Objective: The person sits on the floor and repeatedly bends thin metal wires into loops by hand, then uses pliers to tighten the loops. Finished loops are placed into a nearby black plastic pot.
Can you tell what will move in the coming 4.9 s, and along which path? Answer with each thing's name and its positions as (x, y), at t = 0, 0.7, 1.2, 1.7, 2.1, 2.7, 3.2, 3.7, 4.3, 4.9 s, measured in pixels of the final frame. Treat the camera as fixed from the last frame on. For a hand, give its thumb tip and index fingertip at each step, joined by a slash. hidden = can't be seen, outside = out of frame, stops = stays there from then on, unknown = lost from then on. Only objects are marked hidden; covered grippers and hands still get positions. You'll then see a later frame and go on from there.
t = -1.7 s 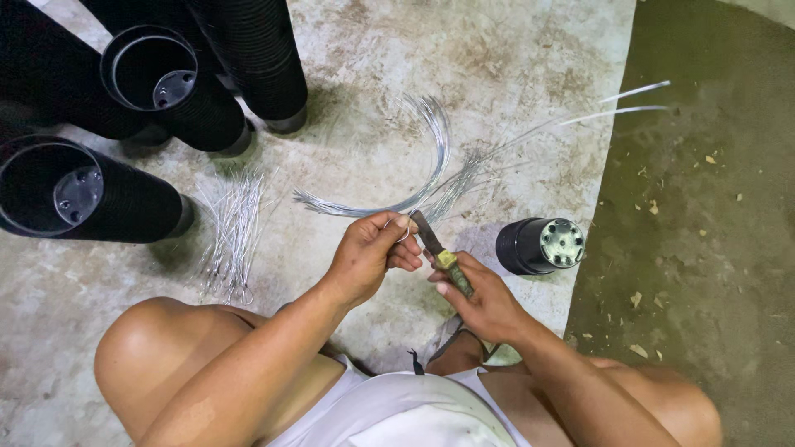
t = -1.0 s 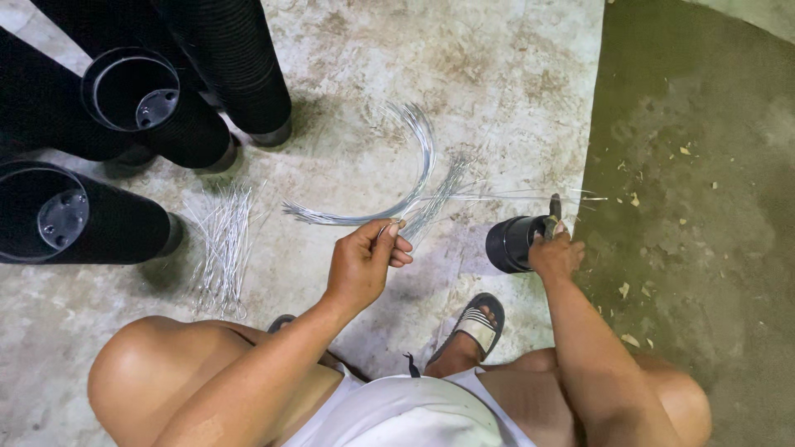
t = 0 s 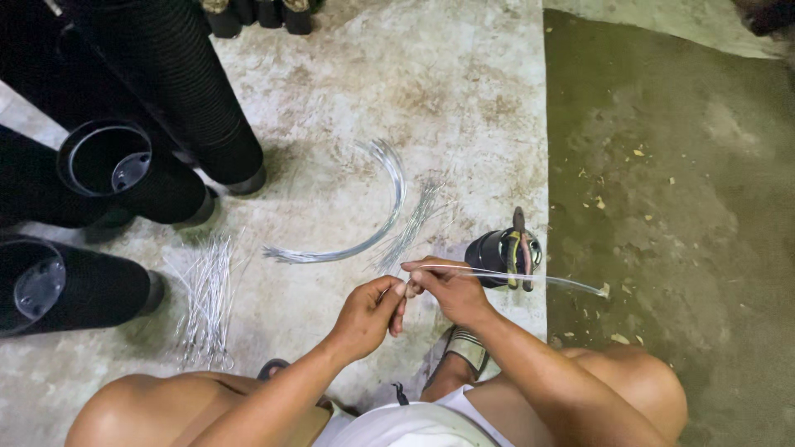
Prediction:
twisted wire hanger with hook: (497, 274) (480, 242) (446, 259) (428, 253) (272, 280) hidden hidden hidden hidden hidden
long thin metal wire: hidden hidden hidden hidden hidden hidden hidden (369, 251) (332, 202) (354, 278)
left hand: (401, 287)/(412, 300) (405, 291)/(413, 308) (411, 297)/(413, 319) (390, 306)/(396, 310) (269, 284)/(271, 283) (280, 296)/(266, 280) (354, 263)/(354, 255) (352, 260)/(353, 261) (330, 207)/(331, 200) (338, 296)/(339, 296)
right hand: (415, 275)/(405, 275) (430, 271)/(413, 280) (429, 265)/(419, 284) (403, 301)/(406, 293) (401, 322)/(399, 303) (421, 326)/(420, 304) (423, 346)/(421, 324) (425, 347)/(424, 327) (424, 320)/(421, 298) (425, 326)/(422, 302)

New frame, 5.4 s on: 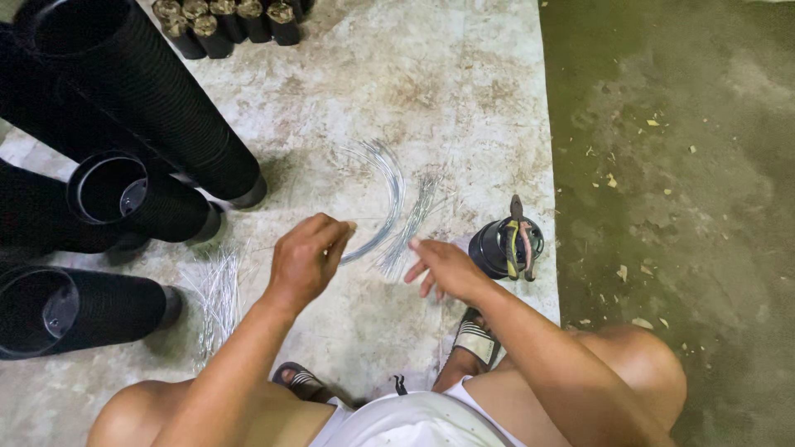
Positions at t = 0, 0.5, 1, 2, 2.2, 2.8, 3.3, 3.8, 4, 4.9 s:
long thin metal wire: (360, 236) (419, 257) (399, 287) (372, 284) (376, 275) (353, 290) (349, 285) (350, 276) (353, 276) (339, 252)
left hand: (348, 239)/(350, 234) (349, 263)/(350, 256) (272, 231)/(272, 216) (363, 248)/(370, 241) (368, 254)/(373, 248) (329, 232)/(344, 228) (312, 233)/(327, 230) (242, 248)/(257, 240) (235, 253)/(248, 242) (381, 283)/(374, 267)
right hand: (416, 243)/(409, 252) (496, 200)/(496, 184) (473, 213)/(473, 191) (387, 295)/(377, 278) (394, 262)/(388, 234) (362, 308)/(361, 284) (371, 298)/(370, 294) (423, 279)/(427, 271) (429, 279)/(432, 271) (414, 270)/(418, 270)

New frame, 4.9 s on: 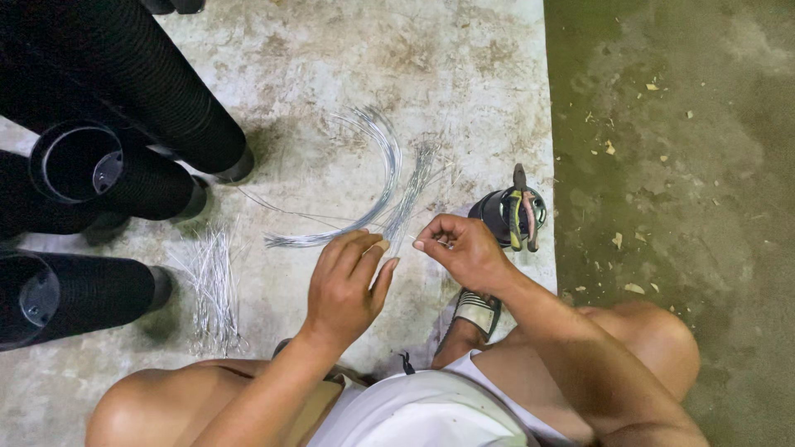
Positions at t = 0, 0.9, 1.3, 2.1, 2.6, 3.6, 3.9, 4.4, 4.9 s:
long thin metal wire: (342, 227) (349, 241) (349, 242) (369, 252) (356, 241) (369, 234) (363, 238) (374, 234) (374, 236)
left hand: (389, 260)/(382, 244) (393, 252)/(395, 253) (394, 255)/(396, 256) (396, 265)/(398, 280) (396, 273)/(394, 275) (394, 272)/(391, 280) (398, 274)/(394, 279) (399, 269)/(393, 266) (391, 266)/(393, 239)
right hand: (420, 245)/(425, 245) (412, 257)/(405, 255) (409, 257)/(407, 260) (412, 277)/(413, 272) (419, 270)/(416, 279) (419, 286)/(412, 269) (414, 273)/(412, 278) (415, 265)/(413, 266) (414, 257)/(416, 266)

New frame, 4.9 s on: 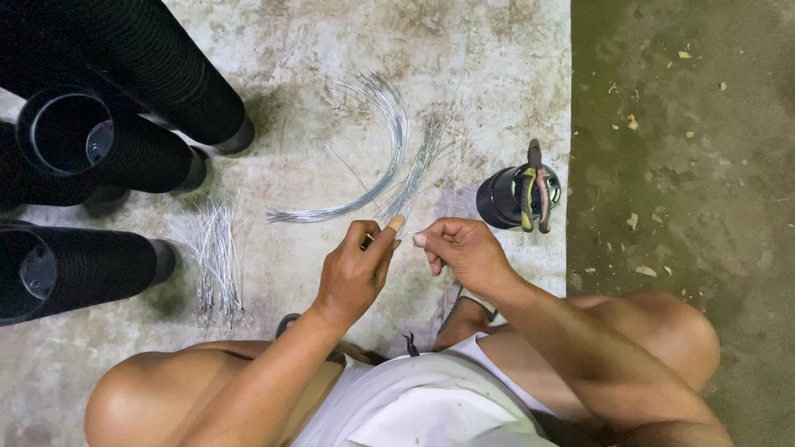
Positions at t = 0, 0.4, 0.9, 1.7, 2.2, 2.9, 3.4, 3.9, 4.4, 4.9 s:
long thin metal wire: (379, 216) (416, 247) (444, 240) (427, 217) (324, 158) (352, 149) (358, 121) (434, 161) (448, 180) (442, 188)
short thin metal wire: hidden hidden hidden hidden hidden hidden (379, 223) (472, 141) (453, 176) (446, 188)
left hand: (396, 248)/(399, 220) (408, 251)/(413, 236) (415, 261)/(424, 257) (380, 245)/(393, 245) (333, 215)/(353, 212) (348, 220)/(365, 219) (344, 211)/(360, 204) (370, 232)/(384, 226) (380, 246)/(390, 246) (383, 247)/(397, 251)
right hand: (421, 238)/(423, 248) (431, 227)/(437, 244) (526, 165)/(539, 188) (559, 119)/(542, 135) (421, 259)/(416, 252) (412, 270)/(405, 254) (363, 252)/(360, 248) (486, 114)/(499, 87) (520, 111)/(514, 92) (515, 116)/(515, 110)

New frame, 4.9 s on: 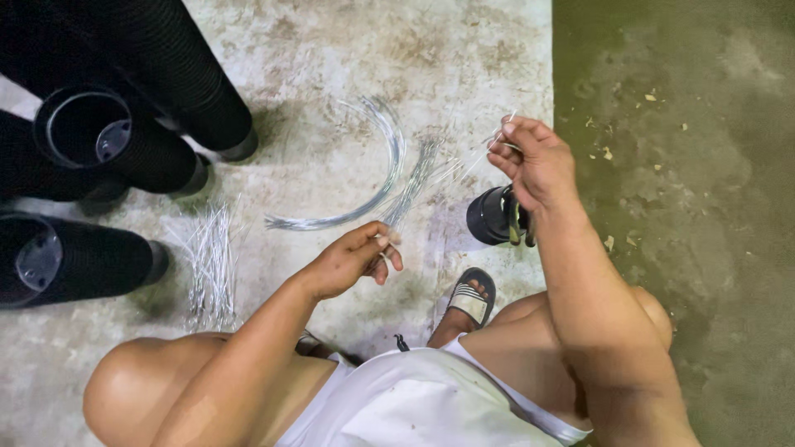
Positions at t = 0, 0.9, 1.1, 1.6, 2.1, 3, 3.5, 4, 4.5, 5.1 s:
long thin metal wire: (441, 189) (454, 207) (452, 207) (448, 211) (443, 197) (429, 193) (410, 212) (366, 229) (397, 217) (396, 220)
short thin metal wire: (445, 189) (454, 207) (452, 207) (448, 211) (443, 197) (429, 193) hidden hidden hidden hidden
left hand: (382, 242)/(396, 247) (407, 272)/(429, 267) (408, 270)/(428, 267) (408, 264)/(426, 266) (402, 251)/(419, 255) (376, 248)/(389, 255) (400, 234)/(399, 224) (389, 229)/(398, 210) (400, 222)/(402, 212) (398, 221)/(403, 223)
right hand: (510, 127)/(510, 123) (505, 126)/(515, 105) (506, 129)/(512, 115) (500, 134)/(506, 118) (491, 138)/(490, 123) (492, 142)/(481, 147) (434, 194)/(428, 196) (416, 209)/(417, 215) (442, 199)/(433, 198) (423, 216)/(417, 214)

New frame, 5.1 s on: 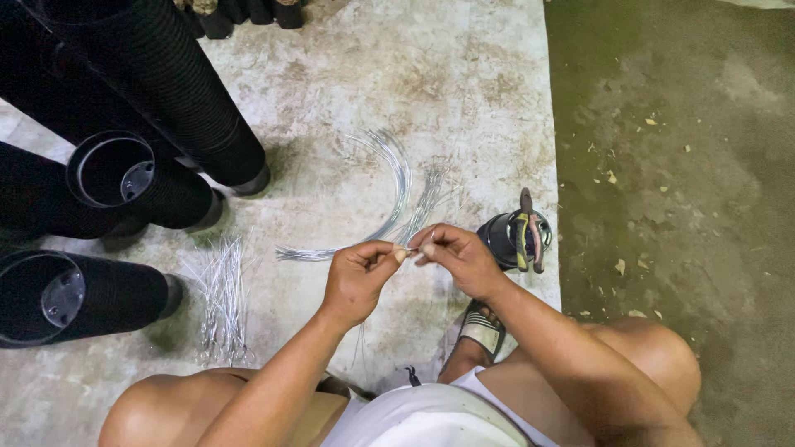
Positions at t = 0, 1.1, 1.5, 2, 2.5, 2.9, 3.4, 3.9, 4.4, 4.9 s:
long thin metal wire: (400, 253) (409, 280) (400, 259) (409, 261) (408, 269) (404, 258) (408, 263) (412, 282) (406, 265) (404, 265)
left hand: (402, 254)/(407, 256) (410, 286)/(413, 282) (396, 257)/(397, 255) (405, 271)/(404, 269) (404, 274)/(406, 270) (399, 265)/(399, 259) (403, 274)/(404, 268) (405, 287)/(407, 283) (397, 269)/(401, 262) (398, 274)/(399, 271)
right hand: (426, 248)/(420, 246) (426, 267)/(424, 270) (412, 268)/(410, 269) (421, 266)/(424, 262) (420, 271)/(414, 272) (417, 272)/(410, 268) (420, 268)/(421, 264) (420, 280)/(415, 283) (411, 272)/(413, 281) (411, 278)/(416, 263)

